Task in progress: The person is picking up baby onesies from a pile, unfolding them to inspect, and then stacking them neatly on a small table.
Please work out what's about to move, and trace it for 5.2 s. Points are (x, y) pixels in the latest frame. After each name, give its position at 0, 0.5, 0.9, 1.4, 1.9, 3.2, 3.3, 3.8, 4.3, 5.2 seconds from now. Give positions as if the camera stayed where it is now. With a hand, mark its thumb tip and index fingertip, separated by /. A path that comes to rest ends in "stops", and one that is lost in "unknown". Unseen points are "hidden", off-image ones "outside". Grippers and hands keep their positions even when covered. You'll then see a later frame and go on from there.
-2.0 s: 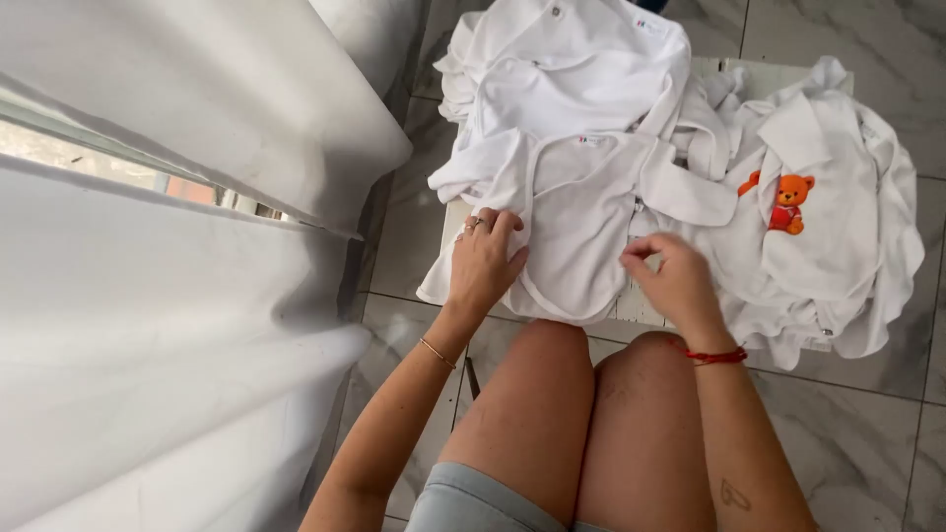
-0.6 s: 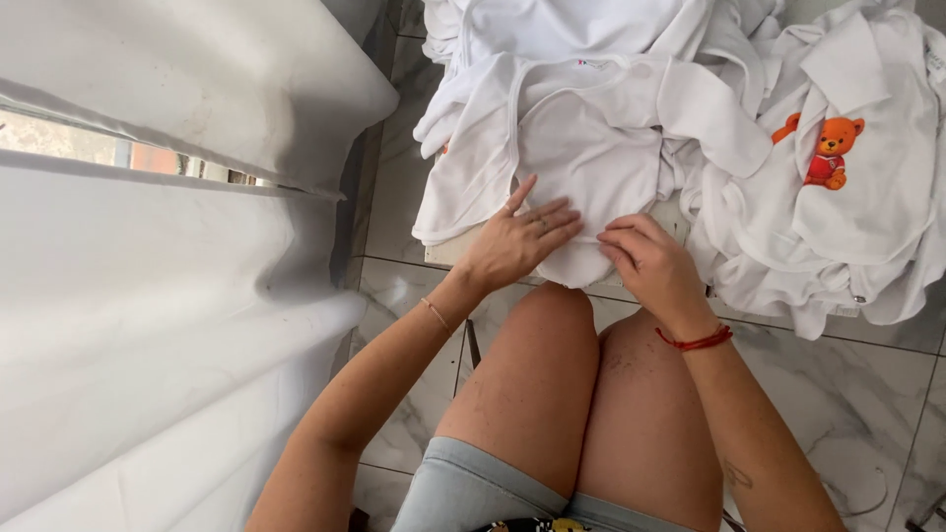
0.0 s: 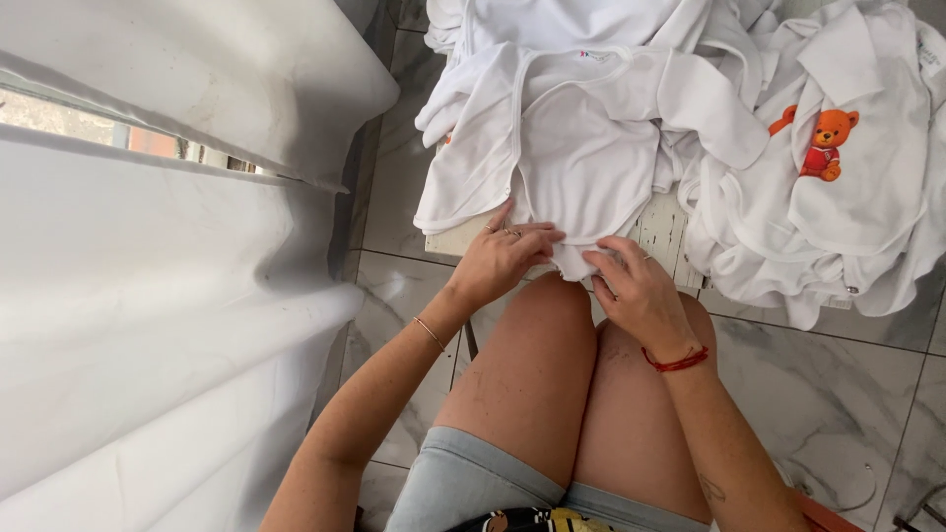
small orange marking pen: hidden hidden hidden hidden hidden (624, 245) (617, 235) (582, 240) (578, 243) (609, 236)
left hand: (553, 258)/(546, 254) (560, 259)/(547, 233) (547, 240)/(566, 228) (545, 242)/(550, 239) (565, 256)/(549, 252) (555, 242)/(544, 246) (557, 242)/(546, 247) (553, 254)/(546, 255) (553, 254)/(546, 255) (559, 240)/(545, 244)
right hand: (596, 274)/(589, 256) (611, 243)/(603, 237) (603, 239)/(601, 250) (593, 245)/(598, 239) (584, 256)/(599, 234) (604, 243)/(613, 232) (609, 235)/(608, 222) (569, 241)/(569, 236) (567, 242)/(568, 238) (597, 239)/(599, 235)

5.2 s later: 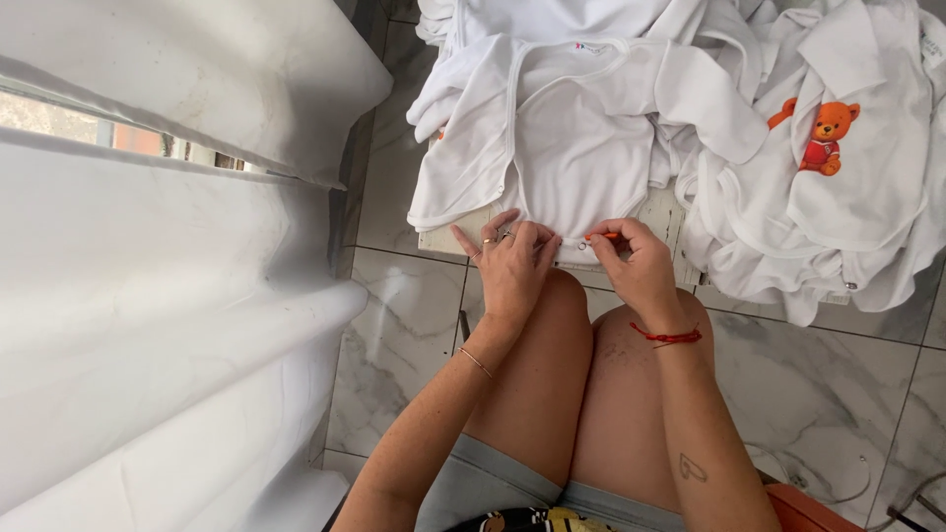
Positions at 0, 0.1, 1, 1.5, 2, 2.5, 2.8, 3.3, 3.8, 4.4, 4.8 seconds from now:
white long-sleeved baby onesie: (576, 148) (578, 147) (580, 161) outside outside stops
white onesie with red-shirted bear: (848, 148) (848, 148) (848, 148) (848, 148) (812, 161) (872, 153) (829, 144) (790, 187) (640, 202) (615, 179) (554, 174)
small orange marking pen: (606, 235) (606, 237) (694, 109) outside hidden hidden hidden hidden hidden hidden hidden
left hand: (555, 240)/(541, 244) (556, 240)/(542, 244) (527, 98)/(521, 99) outside (782, 120)/(793, 44) (941, 28)/outside (831, 78)/outside (795, 205)/(812, 184) (590, 99)/(550, 56) (551, 220)/(547, 214) (380, 119)/(373, 119)
right hand: (593, 239)/(595, 235) (592, 240)/(592, 236) (676, 117)/(676, 119) outside (838, 269)/(858, 237) outside outside (892, 250)/outside (751, 118)/(800, 76) (731, 205)/(763, 216) (566, 173)/(586, 164)

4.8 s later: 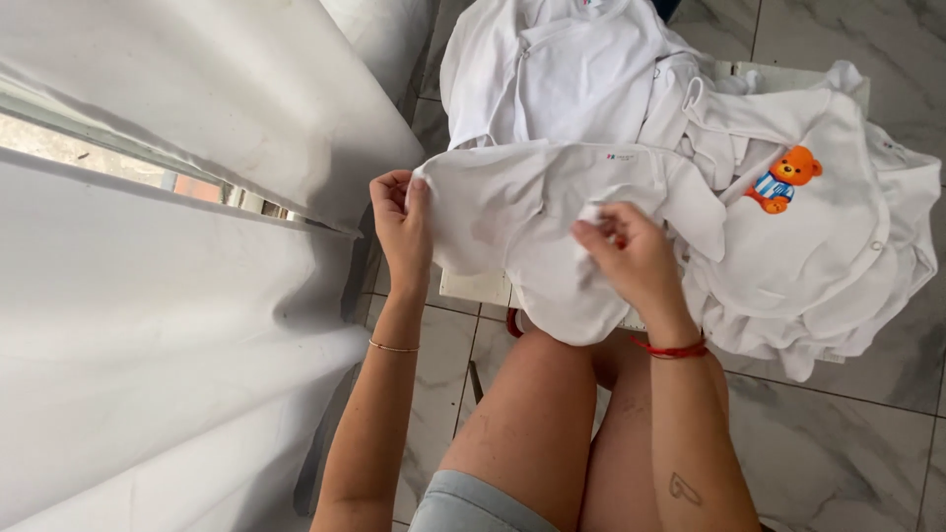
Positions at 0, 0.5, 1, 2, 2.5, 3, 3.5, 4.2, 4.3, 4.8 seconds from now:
white onesie with red-shirted bear: (562, 229) (585, 221) (599, 210) stops
left hand: (417, 179)/(410, 179) (583, 295)/(580, 281) (617, 264)/(626, 259) (592, 210)/(610, 168) (571, 297)/(579, 291) (561, 294)/(562, 288) (566, 302)/(565, 285) (564, 297)/(561, 299) stops
right hand: (573, 227)/(590, 220) (696, 218)/(726, 191) (764, 169)/(756, 154) (637, 209)/(671, 152) (601, 324)/(604, 294) (609, 306)/(606, 289) (592, 296)/(599, 296) (586, 302)/(594, 299) (590, 301)/(602, 300) (584, 295)/(590, 282)

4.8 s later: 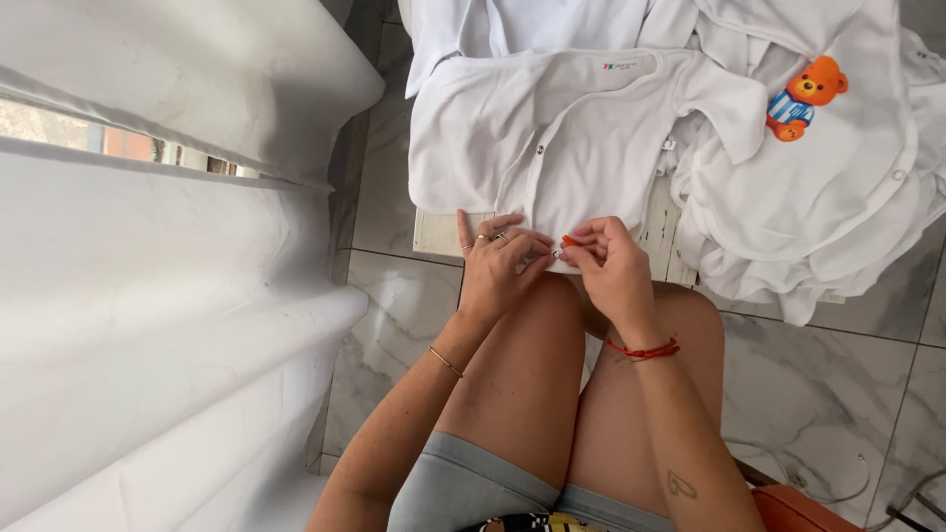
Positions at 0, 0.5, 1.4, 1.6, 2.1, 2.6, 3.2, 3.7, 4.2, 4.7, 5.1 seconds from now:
white onesie with red-shirted bear: (588, 152) (587, 149) (592, 151) (590, 150) (589, 151) (582, 154) (635, 92) outside stops
white onesie with blue-striped bear: (820, 126) (820, 126) (820, 126) (820, 126) (820, 126) (820, 126) (820, 126) (820, 126) (825, 131) (793, 182) (688, 239)
small orange marking pen: (572, 241) (576, 247) (598, 246) (599, 246) (594, 250) hidden hidden hidden hidden (914, 307) hidden
left hand: (548, 258)/(545, 255) (550, 261)/(543, 259) (553, 250)/(543, 253) (553, 251)/(543, 255) (549, 261)/(541, 264) (518, 231)/(491, 222) (585, 67)/(558, 69) (540, 69)/(448, 42) (835, 88)/(805, 87) (730, 147)/(764, 140) (633, 285)/(631, 204)
right hand: (573, 249)/(580, 234) (561, 248)/(563, 243) (586, 251)/(583, 246) (589, 254)/(585, 246) (584, 253)/(581, 251) (685, 232)/(672, 210) (745, 70)/(753, 44) (723, 40)/(759, 1) (913, 175)/(919, 178) outside/(899, 272) (922, 230)/(778, 173)

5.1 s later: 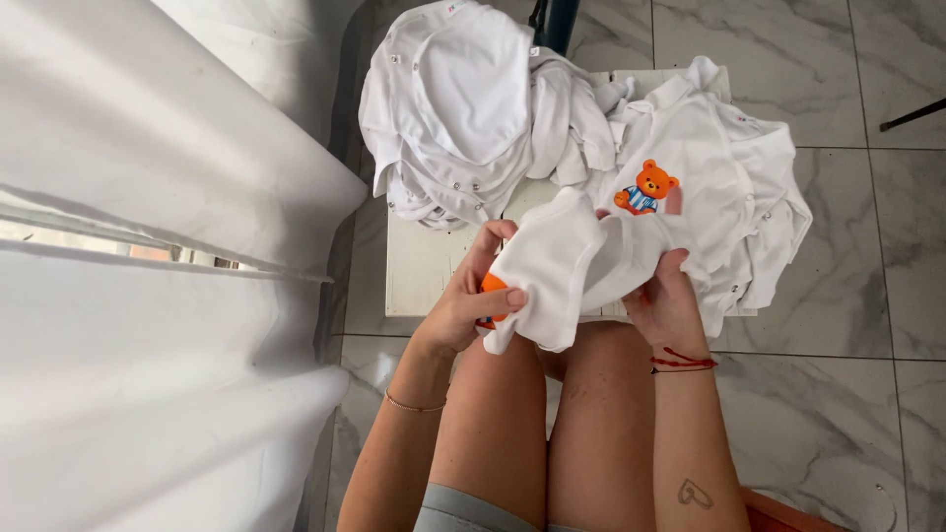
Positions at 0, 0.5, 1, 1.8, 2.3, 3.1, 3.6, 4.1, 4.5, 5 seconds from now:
white onesie with blue-striped bear: (576, 266) (543, 236) (530, 236) (527, 237) (518, 237) (530, 191) stops
left hand: (521, 296)/(514, 242) (432, 223)/(425, 196) (483, 275)/(476, 265) (493, 212)/(511, 200) (455, 201)/(448, 193) (478, 278)/(471, 262) (506, 242)/(503, 250) (483, 275)/(484, 256) (495, 277)/(505, 273) (490, 284)/(503, 262)
right hand: (700, 231)/(624, 211) (630, 171)/(663, 182) (541, 248)/(550, 252) (498, 291)/(495, 278) (602, 165)/(612, 159) (559, 290)/(549, 273) (555, 265)/(548, 261) (554, 288)/(544, 283) (542, 288)/(534, 281) (542, 275)/(542, 272)

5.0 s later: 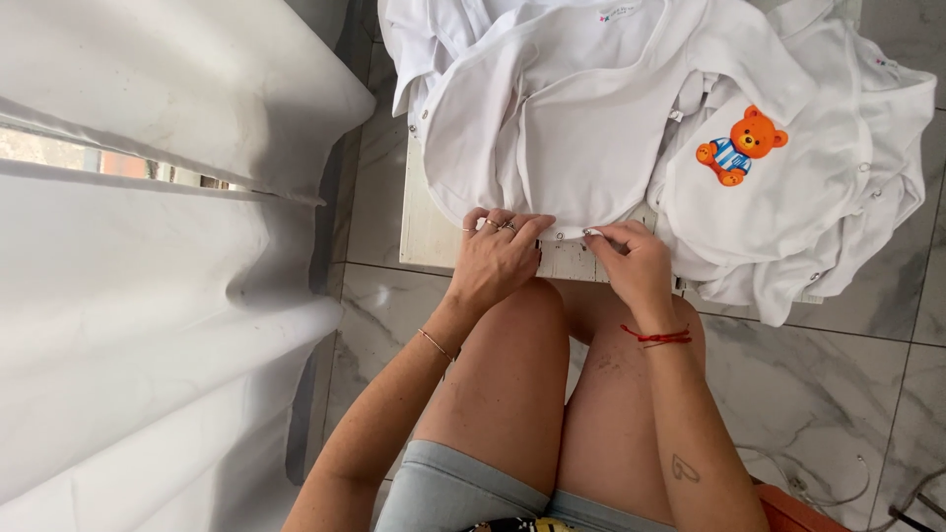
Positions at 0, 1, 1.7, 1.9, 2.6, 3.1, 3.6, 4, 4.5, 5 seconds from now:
white onesie with blue-striped bear: (584, 127) (584, 126) (583, 127) (581, 127) (581, 124) (583, 125) (584, 124) (586, 129) (580, 94) outside
small orange marking pen: hidden hidden (558, 225) (556, 227) (573, 216) (583, 226) (579, 233) (642, 191) (683, 68) (740, 97)
left hand: (526, 243)/(547, 220) (548, 230)/(540, 228) (543, 237)/(535, 235) (543, 238)/(536, 236) (544, 235)/(535, 235) (546, 231)/(535, 233) (547, 232)/(535, 233) (499, 116)/(465, 73) (450, 12)/(446, 12) (604, 89)/(618, 75)
right hand: (588, 237)/(588, 233) (579, 237)/(578, 230) (562, 215)/(558, 217) (557, 215)/(556, 218) (580, 207)/(574, 212) (582, 221)/(585, 219) (575, 227)/(575, 227) (653, 184)/(650, 187) (679, 58)/(678, 58) (747, 96)/(741, 87)

